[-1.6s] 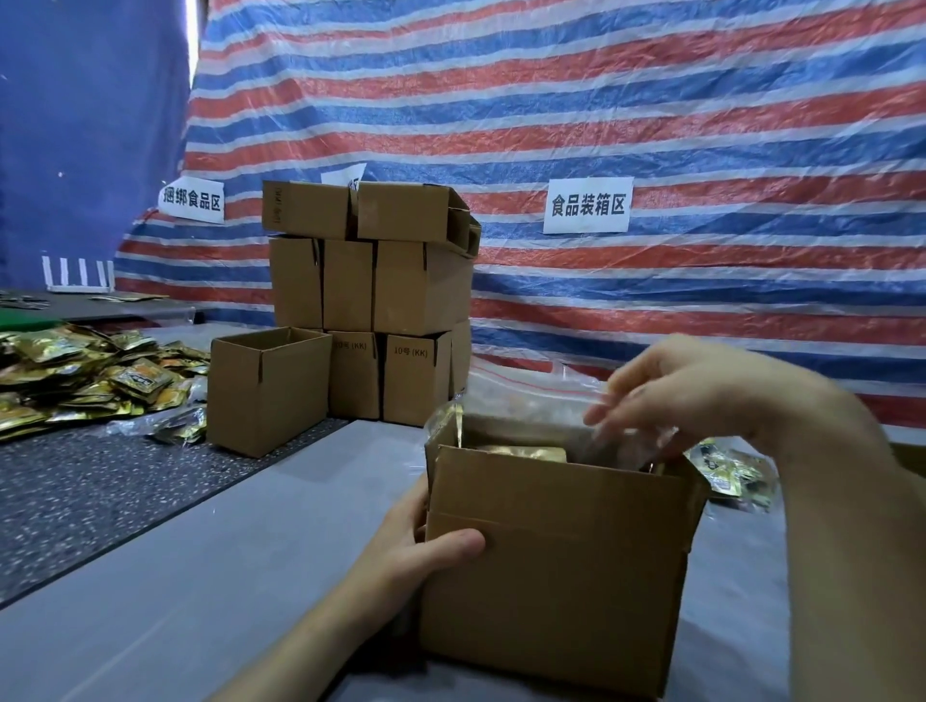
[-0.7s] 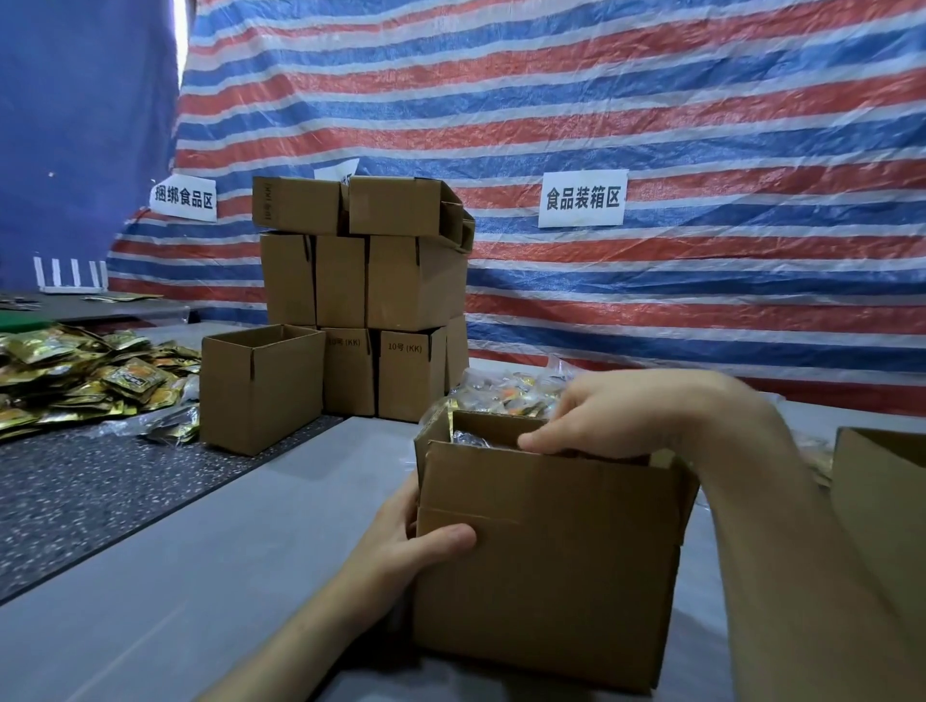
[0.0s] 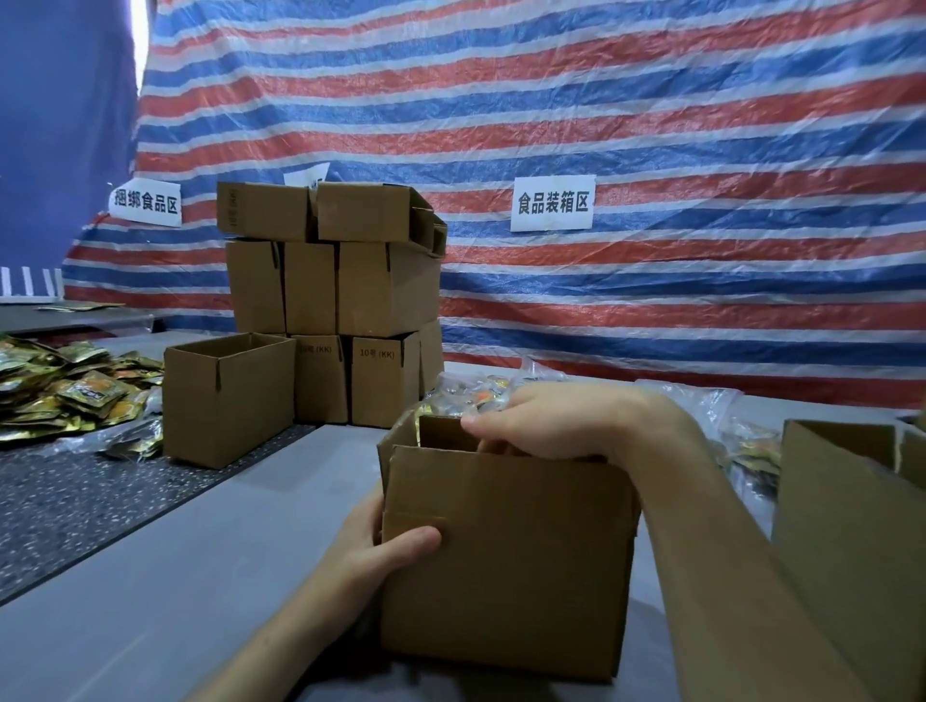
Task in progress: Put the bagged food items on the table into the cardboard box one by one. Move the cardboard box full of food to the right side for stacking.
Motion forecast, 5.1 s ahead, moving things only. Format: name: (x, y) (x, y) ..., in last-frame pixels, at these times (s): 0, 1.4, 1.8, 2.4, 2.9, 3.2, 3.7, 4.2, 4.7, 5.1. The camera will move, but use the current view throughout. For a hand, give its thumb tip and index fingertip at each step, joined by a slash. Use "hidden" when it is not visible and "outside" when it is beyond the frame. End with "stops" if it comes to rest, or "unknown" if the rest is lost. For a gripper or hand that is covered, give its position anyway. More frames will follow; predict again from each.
open cardboard box: (506, 543) (862, 564) outside (826, 562) (780, 562) stops
open cardboard box: (229, 398) (229, 398) (229, 398) (229, 398) (229, 398) (229, 398) (244, 396) (262, 386) (426, 482) (487, 514)
left hand: (448, 533)/(437, 486) (790, 626)/(686, 529) unknown
right hand: (452, 414)/(473, 451) (650, 380)/(672, 404) (697, 352)/(691, 376) (640, 361)/(645, 387) (610, 348)/(617, 379) (491, 329)/(491, 345) (488, 353)/(490, 367) (486, 358)/(490, 376) (509, 371)/(511, 375) (526, 392)/(530, 392)

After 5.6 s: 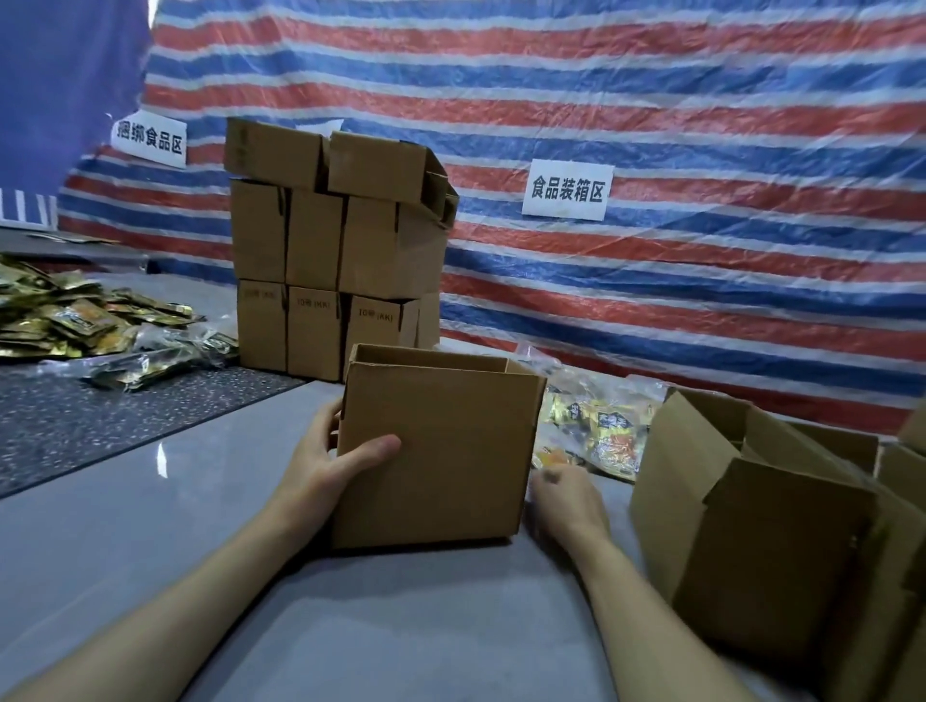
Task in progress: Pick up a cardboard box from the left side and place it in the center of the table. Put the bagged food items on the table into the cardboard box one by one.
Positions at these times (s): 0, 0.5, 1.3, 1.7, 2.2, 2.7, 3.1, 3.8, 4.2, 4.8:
open cardboard box: (437, 449) (450, 455) (465, 471) (477, 484) (492, 495) (500, 499) (517, 511) (509, 509) (506, 514) (505, 493)
clear bag of gold snack packets: (554, 457) (566, 449) (595, 378) (601, 303) (511, 351) (564, 354) (509, 370) (527, 411) (493, 394) (483, 397)
left hand: (390, 445)/(376, 397) (406, 449)/(386, 405) (415, 461)/(410, 416) (423, 465)/(417, 427) (438, 486)/(425, 439) (444, 498)/(431, 439) (444, 511)/(443, 454) (437, 506)/(433, 454) (437, 504)/(430, 453) (448, 497)/(418, 408)
right hand: (536, 472)/(523, 483) (555, 463)/(552, 482) (590, 326)/(600, 350) (717, 207)/(672, 242) (572, 278)/(554, 309) (648, 250)/(636, 316) (563, 312)/(553, 349) (588, 322)/(581, 342) (542, 371)/(549, 406) (541, 397)/(525, 388)

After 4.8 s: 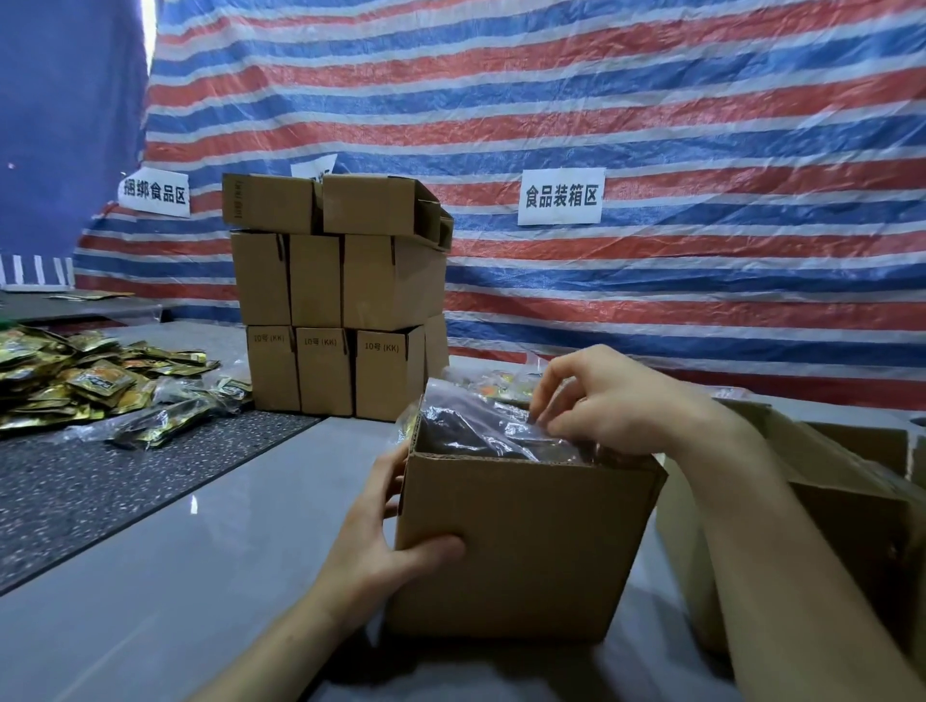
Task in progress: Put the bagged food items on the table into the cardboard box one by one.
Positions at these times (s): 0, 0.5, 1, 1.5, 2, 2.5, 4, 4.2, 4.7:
open cardboard box: (521, 536) (514, 534) (449, 491) (450, 490) (454, 492) (486, 507) (550, 564) (545, 563) (528, 544)
clear bag of gold snack packets: hidden hidden (624, 465) (624, 465) (609, 463) (611, 397) (520, 393) (527, 382) (493, 398)
left hand: (465, 544)/(429, 447) (465, 548)/(433, 453) (405, 495)/(390, 445) (401, 490)/(382, 439) (404, 493)/(386, 442) (437, 519)/(418, 457) (474, 560)/(465, 495) (469, 559)/(460, 493) (460, 546)/(449, 480)
right hand: (550, 426)/(533, 420) (422, 421)/(448, 471) (555, 340)/(536, 361) (555, 504)/(573, 501) (583, 457)/(580, 461) (658, 343)/(639, 343) (603, 273)/(583, 306) (625, 270)/(599, 288) (540, 401)/(543, 368)

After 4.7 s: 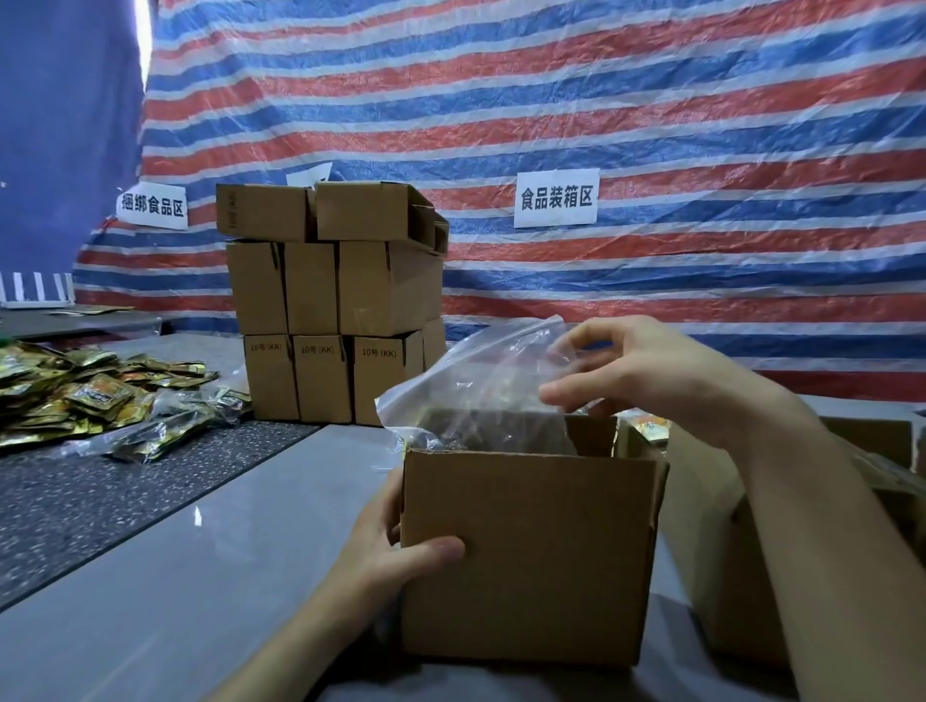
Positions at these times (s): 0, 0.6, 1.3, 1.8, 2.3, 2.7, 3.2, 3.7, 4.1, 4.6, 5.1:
open cardboard box: (528, 547) (525, 542) (525, 543) (526, 545) (531, 547) (530, 545) (567, 555) (551, 522) (486, 489) (552, 540) (534, 511)
clear bag of gold snack packets: (485, 398) (518, 359) (497, 382) (508, 406) (470, 432) (483, 428) (530, 459) (535, 437) (527, 414) (537, 481) (501, 460)
left hand: (458, 551)/(448, 484) (458, 545)/(448, 481) (462, 544)/(451, 482) (456, 548)/(448, 483) (468, 546)/(450, 475) (469, 549)/(451, 477) (498, 592)/(472, 470) (510, 588)/(459, 441) (491, 558)/(426, 422) (518, 599)/(468, 441) (500, 574)/(451, 438)
right hand: (534, 401)/(538, 368) (568, 320)/(548, 324) (568, 336)/(556, 316) (534, 359)/(527, 322) (478, 424)/(503, 465) (481, 408)/(469, 422) (496, 456)/(497, 457) (541, 464)/(540, 431) (544, 451)/(559, 413) (562, 488)/(557, 456) (522, 484)/(514, 461)

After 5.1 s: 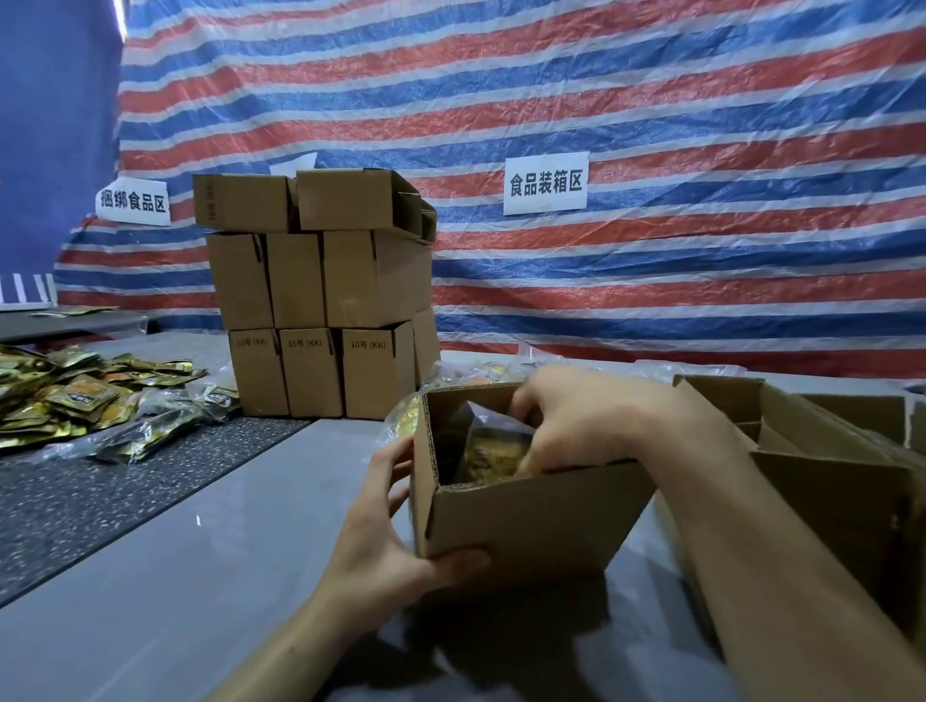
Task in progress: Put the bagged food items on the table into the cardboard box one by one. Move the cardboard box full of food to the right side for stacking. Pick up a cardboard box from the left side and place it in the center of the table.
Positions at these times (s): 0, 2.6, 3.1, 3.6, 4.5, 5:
open cardboard box: (528, 499) (781, 666) (811, 615) (846, 554) stops
clear bag of gold snack packets: (492, 449) (865, 630) (865, 630) hidden hidden hidden

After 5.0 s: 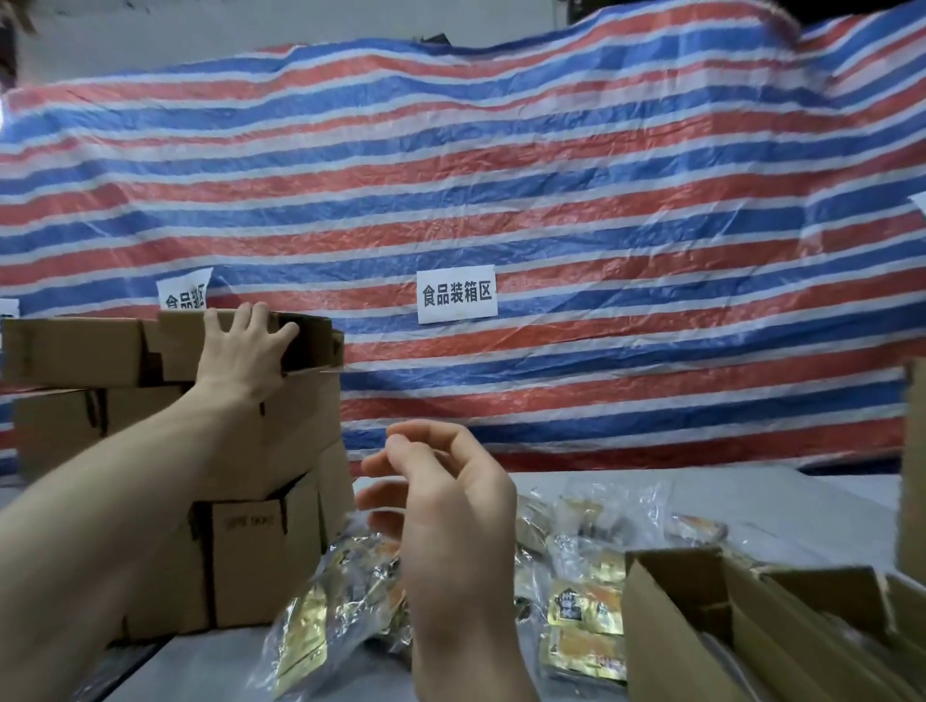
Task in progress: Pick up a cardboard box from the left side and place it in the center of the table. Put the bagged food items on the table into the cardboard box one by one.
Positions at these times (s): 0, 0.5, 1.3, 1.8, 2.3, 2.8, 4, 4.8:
open cardboard box: (243, 344) (273, 368) outside outside outside outside outside outside
clear bag of gold snack packets: (586, 634) (586, 634) (586, 634) (586, 634) (581, 647) (548, 613) (553, 606) (453, 431)
left hand: (278, 370)/(284, 325) (267, 456)/(227, 388) outside outside outside outside outside outside
right hand: (389, 434)/(376, 438) (403, 429)/(401, 432) (365, 512)/(372, 520) outside outside (482, 639)/(465, 678) (520, 559)/(535, 576) (453, 447)/(464, 465)

